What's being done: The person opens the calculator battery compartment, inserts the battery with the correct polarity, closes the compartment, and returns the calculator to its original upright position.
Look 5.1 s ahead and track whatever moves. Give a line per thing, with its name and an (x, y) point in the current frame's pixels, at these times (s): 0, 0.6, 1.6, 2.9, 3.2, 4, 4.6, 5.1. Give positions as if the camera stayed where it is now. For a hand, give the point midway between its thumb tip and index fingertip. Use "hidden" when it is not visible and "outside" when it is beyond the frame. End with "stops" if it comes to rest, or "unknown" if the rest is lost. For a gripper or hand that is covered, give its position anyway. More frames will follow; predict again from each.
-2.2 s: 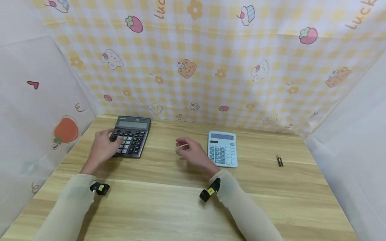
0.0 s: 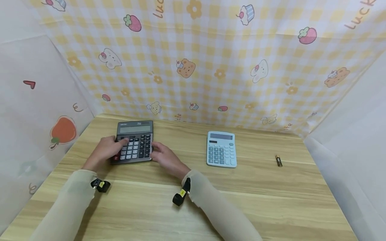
black calculator: (134, 141) (140, 144) (161, 147) (180, 156) (181, 158) (183, 161) (184, 159) (190, 159)
left hand: (119, 140) (122, 140) (143, 143) (160, 151) (161, 154) (162, 160) (164, 157) (168, 157)
right hand: (147, 149) (155, 152) (176, 158) (197, 166) (200, 168) (203, 168) (204, 163) (214, 141)

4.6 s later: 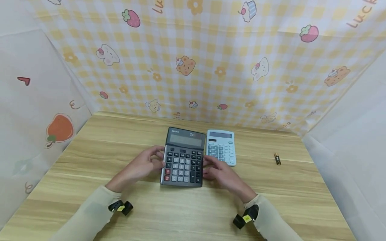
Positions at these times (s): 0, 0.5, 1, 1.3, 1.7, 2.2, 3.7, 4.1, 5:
black calculator: (183, 157) (189, 158) (191, 155) (193, 155) (199, 159) (203, 164) (212, 172) (210, 175) (206, 187)
left hand: (164, 156) (168, 155) (172, 153) (176, 156) (183, 162) (188, 172) (191, 180) (188, 179) (186, 187)
right hand: (204, 162) (214, 139) (217, 138) (220, 140) (224, 145) (228, 148) (236, 162) (236, 166) (230, 172)

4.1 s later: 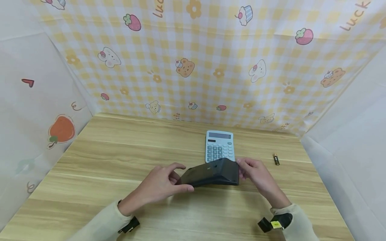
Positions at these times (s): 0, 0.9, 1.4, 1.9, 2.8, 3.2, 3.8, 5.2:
black calculator: (209, 174) (205, 186) (205, 186) (206, 185) stops
left hand: (187, 178) (185, 186) (184, 185) (184, 186) (184, 185) (184, 186) (186, 184) (192, 179)
right hand: (235, 166) (229, 172) (228, 172) (229, 171) (229, 169) (229, 170) (229, 170) (215, 183)

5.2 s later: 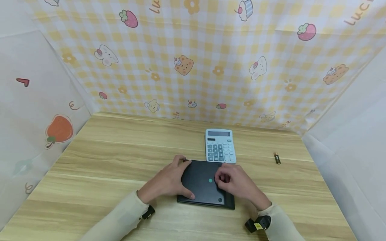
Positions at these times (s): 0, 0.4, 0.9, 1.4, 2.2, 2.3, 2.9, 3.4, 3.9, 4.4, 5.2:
black battery cover: hidden hidden hidden hidden hidden hidden (222, 182) (223, 181) (224, 181) (224, 179) (238, 168)
right hand: (215, 183) (216, 183) (214, 183) (214, 184) (214, 183) (214, 183) (214, 187) (215, 182) (217, 182) (219, 181) (234, 170)

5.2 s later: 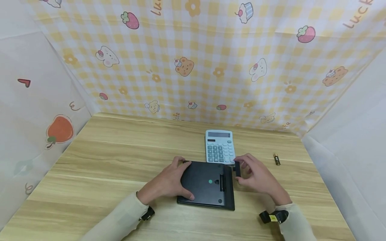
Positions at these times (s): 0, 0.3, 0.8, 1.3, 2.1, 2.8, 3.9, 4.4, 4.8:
black battery cover: (238, 169) (243, 167) (246, 167) stops
right hand: (234, 170) (239, 168) (243, 169) (243, 169) (243, 169) (243, 169) (248, 165) (261, 161) (269, 160)

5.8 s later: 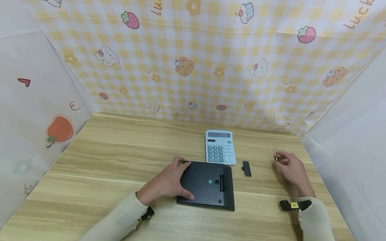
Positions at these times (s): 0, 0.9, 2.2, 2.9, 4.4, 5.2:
black and gold battery: (277, 159) (277, 160) (275, 161) (264, 163) (243, 168) (236, 172)
right hand: (275, 158) (275, 160) (273, 157) (261, 159) (240, 167) (233, 171)

